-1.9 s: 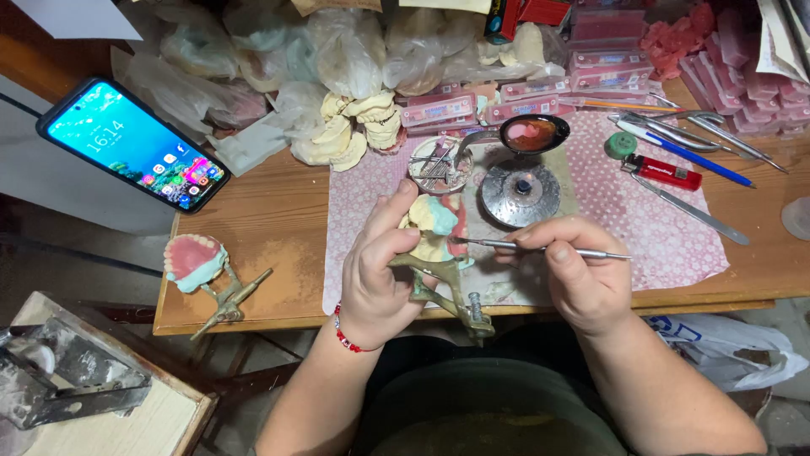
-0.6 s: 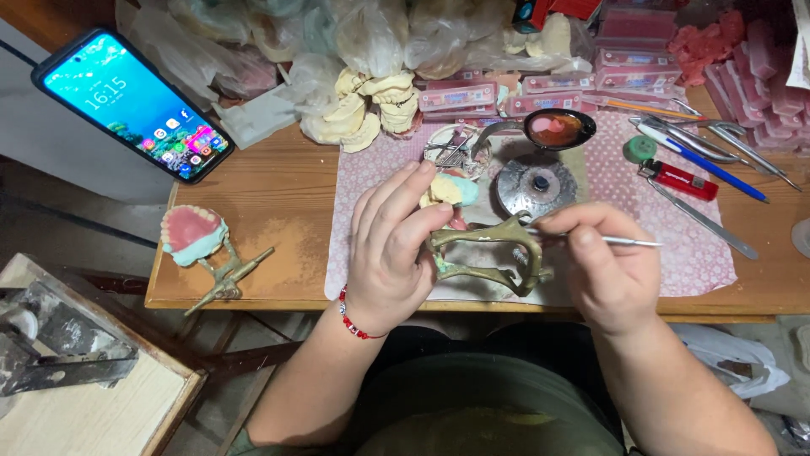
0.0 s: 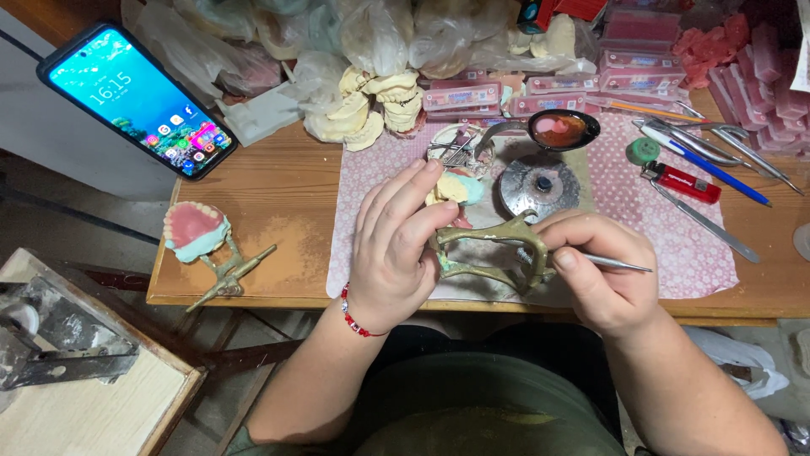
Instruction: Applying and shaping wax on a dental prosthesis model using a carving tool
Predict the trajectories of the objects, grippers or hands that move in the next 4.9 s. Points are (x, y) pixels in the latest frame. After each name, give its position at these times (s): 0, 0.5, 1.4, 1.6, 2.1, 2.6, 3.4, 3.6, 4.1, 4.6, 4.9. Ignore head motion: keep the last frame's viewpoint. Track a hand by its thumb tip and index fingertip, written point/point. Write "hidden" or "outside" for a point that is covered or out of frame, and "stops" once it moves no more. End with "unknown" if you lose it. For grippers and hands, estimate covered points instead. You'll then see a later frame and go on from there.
brass articulator with yellow plaster cast and pink wax denture: (468, 234) (468, 236) (466, 236) (466, 236) (463, 233) (441, 227) (439, 232) (439, 231) (437, 228) (437, 230) (429, 231)
slim metal wax carving tool: (563, 252) (564, 246) (568, 241) (566, 240) (602, 223) (638, 194) (637, 194) (637, 197) (662, 161) (648, 182) (619, 211)
left hand: (408, 235)/(449, 208) (407, 244)/(449, 213) (407, 239)/(449, 211) (416, 234)/(447, 211) (447, 237)/(441, 210) (441, 240)/(420, 206) (454, 247)/(418, 208) (455, 246)/(416, 207) (455, 254)/(406, 196) (453, 254)/(411, 203) (445, 253)/(400, 196)
right hand: (562, 254)/(542, 246) (561, 247)/(542, 241) (567, 241)/(547, 239) (563, 241)/(543, 239) (604, 221)/(583, 220) (647, 181)/(622, 183) (649, 182)/(625, 185) (651, 182)/(625, 187) (673, 143)/(649, 148) (671, 165)/(639, 170) (651, 198)/(618, 204)

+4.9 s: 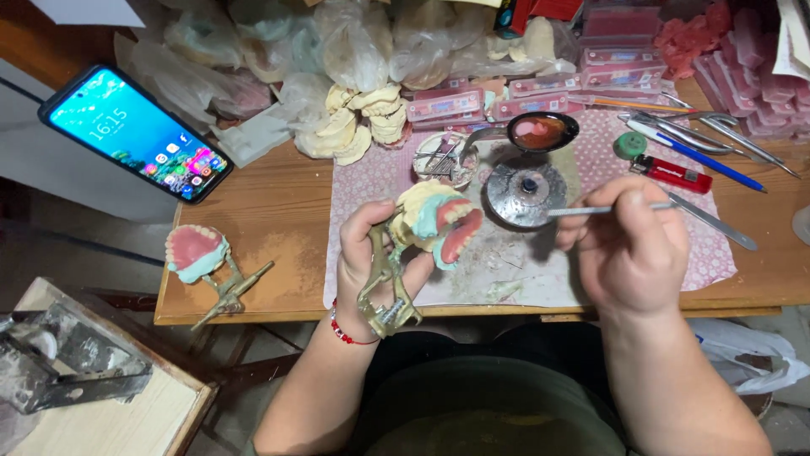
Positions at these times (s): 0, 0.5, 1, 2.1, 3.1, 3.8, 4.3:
brass articulator with yellow plaster cast and pink wax denture: (413, 241) (414, 238) (417, 234) (409, 231) (397, 241) stops
slim metal wax carving tool: (597, 209) (545, 256) (548, 259) (647, 165) (536, 285) (534, 289) (537, 274)
left hand: (430, 260)/(382, 208) (432, 256)/(382, 187) (426, 254)/(373, 185) (434, 256)/(364, 180) (442, 267)/(391, 197) (440, 271)/(390, 193) (442, 271)/(381, 186)
right hand: (626, 195)/(597, 202) (558, 248)/(535, 250) (555, 262)/(530, 255) (668, 151)/(631, 152) (549, 291)/(522, 282) (550, 299)/(518, 288) (560, 283)/(527, 274)

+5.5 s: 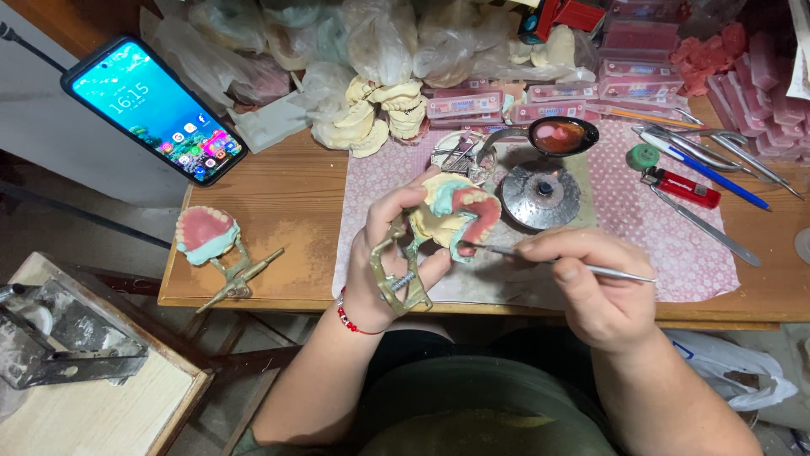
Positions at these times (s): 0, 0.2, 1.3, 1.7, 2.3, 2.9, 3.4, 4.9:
brass articulator with yellow plaster cast and pink wax denture: (430, 233) (434, 233) (432, 225) (413, 208) (405, 212) (401, 218) (440, 232) (440, 230)
slim metal wax carving tool: (559, 262) (558, 259) (629, 200) (628, 199) (621, 201) (617, 200) (621, 200) (562, 234)
left hand: (448, 252)/(422, 195) (449, 251)/(427, 196) (456, 250)/(416, 187) (456, 252)/(381, 150) (445, 263)/(391, 175) (446, 266)/(384, 170) (461, 258)/(427, 218) (453, 255)/(425, 201)
right hand: (559, 264)/(528, 255) (553, 259)/(531, 249) (643, 188)/(611, 188) (645, 186)/(613, 188) (643, 188)/(613, 190) (641, 189)/(612, 190) (642, 188)/(613, 189) (583, 226)/(557, 228)

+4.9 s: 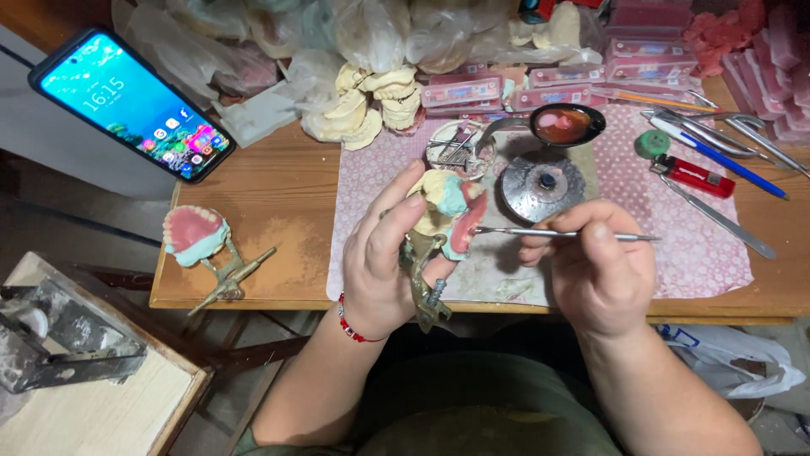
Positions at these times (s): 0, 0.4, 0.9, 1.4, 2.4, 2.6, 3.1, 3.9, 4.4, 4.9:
brass articulator with yellow plaster cast and pink wax denture: (434, 234) (432, 234) (429, 235) (429, 237) (433, 237) (434, 234) (429, 237) (429, 231) (440, 227) (446, 224)
slim metal wax carving tool: (566, 234) (555, 243) (559, 249) (555, 246) (548, 248) (558, 246) (565, 248) (666, 153) (647, 183) (556, 220)
left hand: (448, 261)/(417, 204) (450, 258)/(415, 206) (452, 250)/(409, 208) (448, 254)/(410, 206) (451, 261)/(417, 202) (462, 262)/(424, 195) (462, 252)/(405, 187) (464, 265)/(379, 173) (459, 281)/(422, 184) (452, 267)/(431, 179)
right hand: (589, 226)/(561, 227) (570, 240)/(541, 235) (575, 246)/(545, 243) (569, 245)/(540, 236) (559, 253)/(532, 243) (569, 253)/(538, 241) (579, 253)/(544, 244) (684, 139)/(659, 140) (666, 167)/(632, 174) (568, 210)/(546, 212)

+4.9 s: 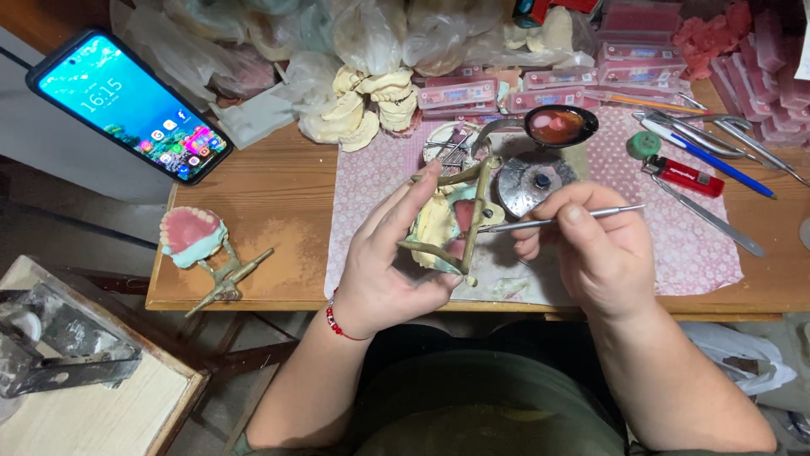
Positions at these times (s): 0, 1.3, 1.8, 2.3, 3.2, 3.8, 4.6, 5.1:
brass articulator with yellow plaster cast and pink wax denture: (447, 224) (444, 244) (443, 245) (436, 239) (410, 220) (407, 212) stops
slim metal wax carving tool: (554, 220) (562, 249) (560, 259) (636, 200) (630, 196) stops
left hand: (452, 267)/(432, 180) (461, 260)/(431, 181) (462, 267)/(425, 186) (460, 273)/(399, 188) (443, 270)/(355, 173) (436, 274)/(376, 192) (427, 279)/(374, 200) (428, 281)/(379, 202)
right hand: (566, 210)/(544, 212) (560, 249)/(545, 243) (557, 262)/(539, 254) (670, 188)/(619, 189) (639, 183)/(620, 184) (631, 189)/(614, 184) (640, 186)/(615, 187) (640, 187)/(617, 188)

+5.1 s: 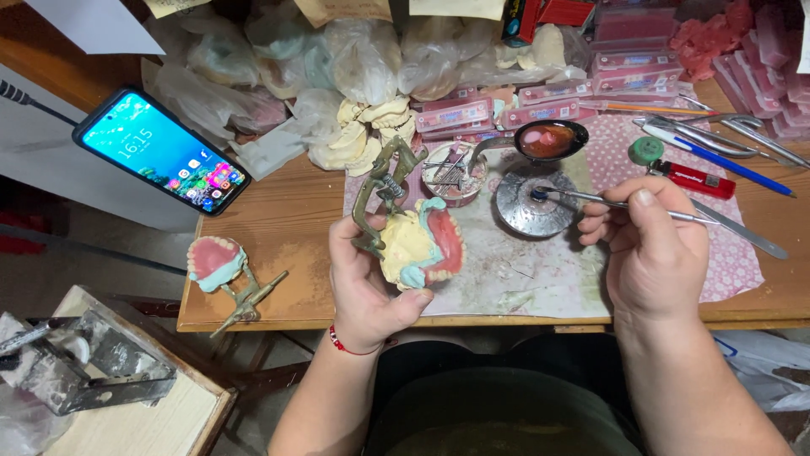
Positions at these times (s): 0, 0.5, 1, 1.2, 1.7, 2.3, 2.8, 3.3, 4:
brass articulator with yellow plaster cast and pink wax denture: (404, 231) (404, 234) (428, 238) (427, 240) (427, 241) (426, 238) (427, 240) (432, 238) (426, 235)
slim metal wax carving tool: (623, 205) (622, 207) (556, 281) (550, 276) (551, 281) (557, 282) (555, 281) (565, 271) (643, 165)
left hand: (423, 295)/(376, 222) (421, 300)/(381, 227) (431, 303)/(397, 223) (434, 306)/(402, 226) (432, 307)/(399, 226) (430, 308)/(398, 223) (432, 308)/(401, 225) (440, 305)/(406, 224) (433, 297)/(404, 220)
right hand: (635, 194)/(613, 195) (633, 195)/(613, 195) (563, 289)/(534, 281) (554, 286)/(525, 276) (556, 292)/(529, 281) (560, 295)/(532, 283) (559, 291)/(532, 279) (562, 280)/(537, 264) (650, 150)/(632, 153)

